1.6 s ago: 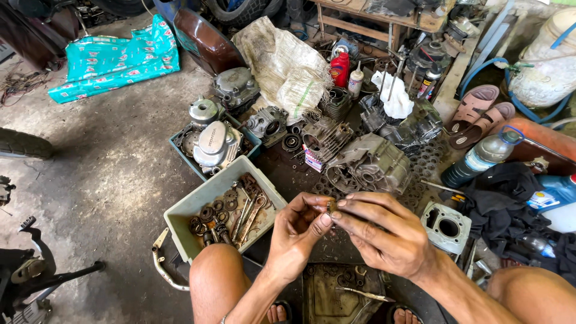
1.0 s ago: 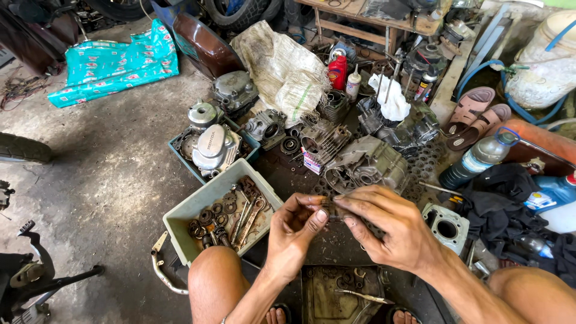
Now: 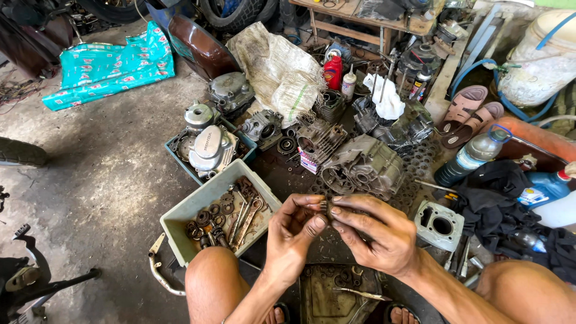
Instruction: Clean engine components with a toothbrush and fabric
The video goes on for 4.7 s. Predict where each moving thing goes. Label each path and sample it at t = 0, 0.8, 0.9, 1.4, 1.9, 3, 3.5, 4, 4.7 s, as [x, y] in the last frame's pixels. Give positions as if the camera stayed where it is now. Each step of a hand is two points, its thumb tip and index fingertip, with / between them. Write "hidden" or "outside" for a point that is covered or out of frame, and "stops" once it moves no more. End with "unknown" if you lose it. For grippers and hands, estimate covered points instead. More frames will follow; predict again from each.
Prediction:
left hand: [326, 221]/[320, 202] [333, 221]/[321, 201] [333, 219]/[322, 200] [323, 215]/[319, 201] [323, 219]/[320, 202] [317, 211]/[317, 201] [332, 225]/[322, 191] [326, 222]/[325, 194] [329, 224]/[323, 196]
right hand: [334, 225]/[332, 213] [338, 212]/[331, 200] [340, 212]/[334, 201] [333, 218]/[329, 208] [332, 221]/[330, 212] [329, 224]/[326, 209] [335, 213]/[329, 202] [334, 223]/[331, 208] [338, 223]/[338, 208]

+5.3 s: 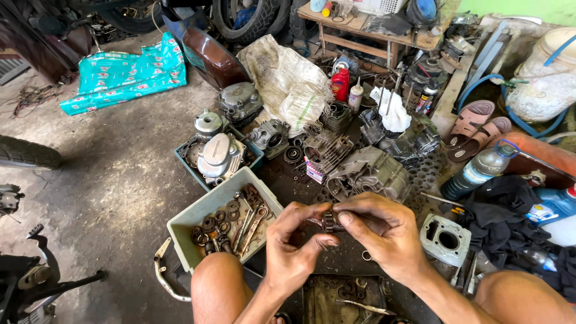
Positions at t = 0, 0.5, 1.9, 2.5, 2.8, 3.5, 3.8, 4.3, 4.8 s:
left hand: [337, 237]/[324, 206] [334, 237]/[326, 207] [333, 237]/[326, 208] [325, 230]/[326, 207] [335, 232]/[327, 206] [337, 235]/[330, 210] [335, 237]/[327, 209] [338, 239]/[331, 212] [331, 239]/[327, 210]
right hand: [344, 221]/[337, 212] [343, 232]/[340, 217] [341, 239]/[340, 224] [348, 222]/[345, 211] [357, 216]/[346, 207] [347, 233]/[347, 217] [346, 234]/[344, 218] [344, 234]/[343, 224] [344, 240]/[343, 225]

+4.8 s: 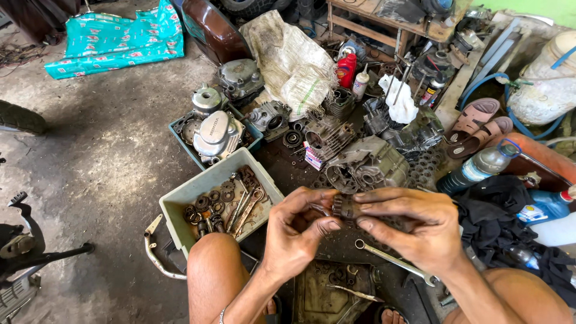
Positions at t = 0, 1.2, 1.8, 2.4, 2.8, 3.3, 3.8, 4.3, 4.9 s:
small metal gear with cylindrical sleeve: [342, 206] [346, 220] [349, 218] [347, 211] [351, 209] [346, 207] [343, 203] [349, 216] [333, 221]
small dark scrap of abrasive fabric: [358, 209] hidden hidden hidden hidden hidden [364, 211] [362, 220] [360, 229]
left hand: [345, 227]/[340, 197] [344, 227]/[341, 203] [348, 229]/[341, 201] [345, 226]/[340, 198] [353, 227]/[341, 193] [347, 218]/[341, 197] [344, 219]/[341, 197] [335, 226]/[349, 202] [334, 233]/[333, 205]
right hand: [357, 229]/[358, 214] [359, 231]/[359, 214] [364, 229]/[363, 212] [361, 226]/[360, 210] [359, 217]/[357, 203] [359, 214]/[358, 204] [353, 224]/[354, 208] [362, 220]/[360, 210] [341, 241]/[341, 213]

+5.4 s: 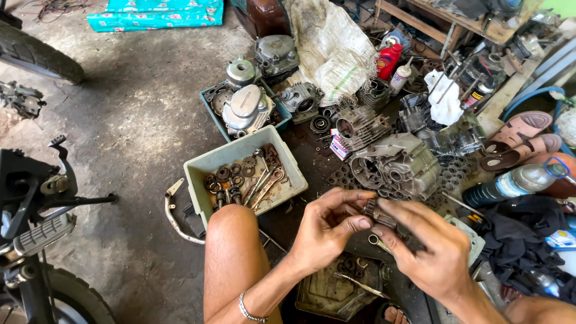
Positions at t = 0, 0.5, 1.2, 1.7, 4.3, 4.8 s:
right hand: [377, 227]/[382, 205] [374, 229]/[376, 215] [383, 230]/[385, 218] [389, 223]/[385, 212] unknown

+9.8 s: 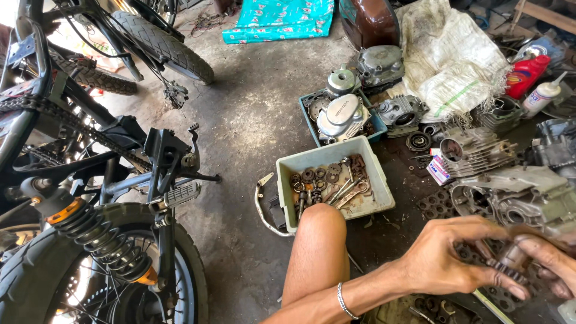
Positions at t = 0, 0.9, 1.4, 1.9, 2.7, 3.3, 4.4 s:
small metal gear with cylindrical sleeve: [511, 264] [512, 266] [499, 258] [501, 256] [504, 261] [510, 257] [513, 254]
small dark scrap of abrasive fabric: [527, 234] [534, 237] [517, 251] [535, 243] [536, 249] [549, 255] [550, 257]
left hand: [510, 281]/[514, 233] [530, 288]/[528, 243] [509, 269]/[521, 233] [512, 269]/[512, 232] [524, 279]/[520, 231] [524, 283]/[528, 239] [516, 265]/[508, 227]
right hand: [520, 256]/[507, 277] [534, 243]/[559, 244] [501, 263]/[520, 258] [516, 248]/[534, 242] [515, 264]/[534, 250] [515, 272]/[532, 261] [521, 258]/[541, 255]

